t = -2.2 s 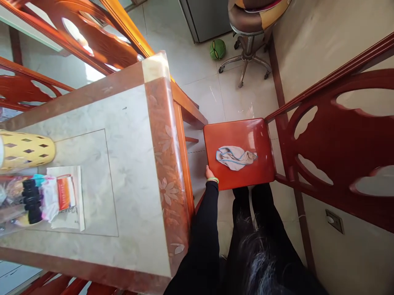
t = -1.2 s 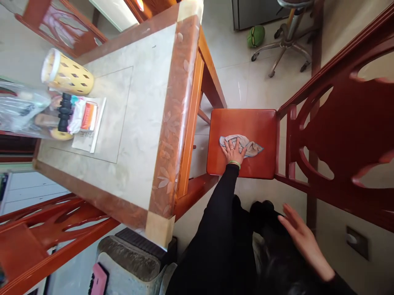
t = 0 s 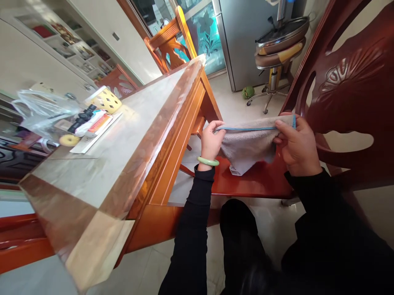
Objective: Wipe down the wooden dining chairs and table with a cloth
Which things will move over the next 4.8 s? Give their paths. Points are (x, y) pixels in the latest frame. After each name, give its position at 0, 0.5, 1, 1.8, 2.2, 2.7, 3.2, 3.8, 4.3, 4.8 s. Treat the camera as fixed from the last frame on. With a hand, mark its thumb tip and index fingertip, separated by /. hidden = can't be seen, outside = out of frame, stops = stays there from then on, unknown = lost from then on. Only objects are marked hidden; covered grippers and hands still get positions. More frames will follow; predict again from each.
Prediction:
grey cloth with blue trim: (249, 143) (246, 161) (248, 161) (247, 150) (238, 143) (236, 151) (236, 153) (257, 145) (256, 138) (235, 137)
left hand: (226, 128)/(225, 126) (236, 136)/(234, 124) (243, 158)/(237, 148) (241, 145)/(236, 137) (230, 136)/(226, 130) (229, 148)/(224, 140) (237, 143)/(224, 136) (274, 143)/(271, 132) (274, 130)/(268, 120) (230, 129)/(224, 124)

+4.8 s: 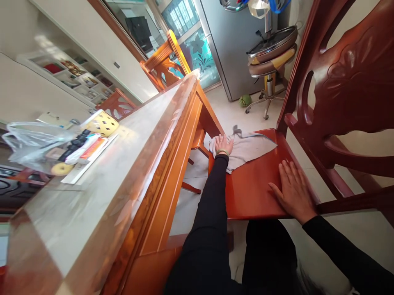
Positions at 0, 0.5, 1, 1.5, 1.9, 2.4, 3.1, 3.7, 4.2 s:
grey cloth with blue trim: (240, 148) (234, 170) (255, 193) (261, 170) (241, 150) (270, 161) (240, 190) (276, 189) (269, 150)
left hand: (233, 139)/(226, 135) (227, 175)/(215, 169) (272, 204)/(259, 185) (255, 164)/(246, 153) (246, 138)/(236, 134) (296, 164)/(293, 151) (236, 188)/(228, 174) (254, 183)/(251, 169) (253, 186)/(244, 170)
right hand: (271, 182)/(280, 163) (274, 182)/(282, 163) (297, 187)/(299, 163) (294, 186)/(296, 165) (296, 188)/(299, 163) (289, 191)/(294, 167) (268, 218)/(269, 194) (263, 200)/(270, 180) (260, 140)/(273, 130)

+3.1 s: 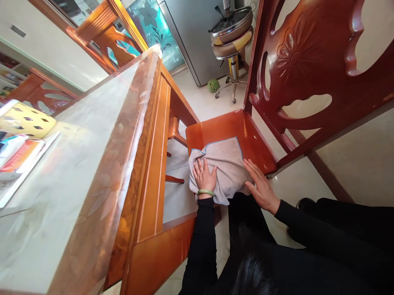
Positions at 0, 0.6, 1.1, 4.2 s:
grey cloth with blue trim: (220, 169) (248, 160) (240, 130) (279, 169)
left hand: (217, 167)/(207, 157) (231, 158)/(227, 148) (230, 162)/(221, 151) (271, 154)/(272, 146)
right hand: (245, 182)/(244, 163) (240, 171)/(243, 154) (231, 122)/(240, 112) (269, 172)/(271, 165)

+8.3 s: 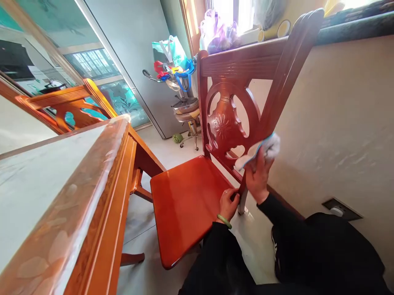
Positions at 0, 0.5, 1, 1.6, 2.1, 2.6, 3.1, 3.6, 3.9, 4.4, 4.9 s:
grey cloth with blue trim: (259, 153) (294, 28) (252, 167) (255, 217) (229, 134) (219, 120) (216, 103) (219, 104) (216, 113) (232, 122) (225, 121)
left hand: (238, 195)/(240, 190) (237, 195)/(239, 190) (237, 194)/(240, 192) (257, 219)/(237, 195) (239, 144)/(232, 130) (223, 122)/(223, 116) (218, 101)/(220, 97) (223, 102)/(227, 101) (219, 111)/(213, 111) (238, 122)/(234, 117) (220, 113)/(224, 112)
right hand: (250, 163)/(258, 146) (285, 45)/(285, 12) (243, 181)/(240, 173) (257, 207)/(249, 202) (262, 147)/(275, 123) (255, 126)/(264, 123) (254, 128)/(265, 126) stops

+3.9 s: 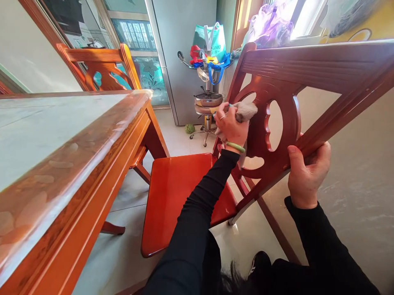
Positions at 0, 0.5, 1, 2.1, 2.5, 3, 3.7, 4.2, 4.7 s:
grey cloth with blue trim: (242, 115) (258, 130) (250, 126) (262, 121) (262, 123) (263, 111) (241, 110) (258, 137) (236, 114)
left hand: (246, 113)/(240, 112) (266, 132)/(262, 125) (248, 116)/(253, 116) (263, 127)/(265, 121) (263, 126)/(265, 120) (265, 123)/(266, 116) (245, 110)/(243, 106) (275, 142)/(273, 124) (239, 117)/(237, 109)

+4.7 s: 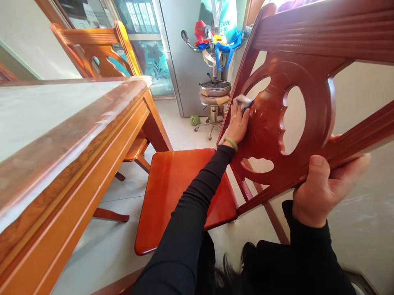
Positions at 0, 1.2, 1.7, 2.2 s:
grey cloth with blue trim: (243, 105) (227, 171) (185, 108) (245, 70)
left hand: (246, 108)/(245, 99) (222, 157)/(222, 159) (177, 112)/(185, 109) (256, 73)/(258, 64)

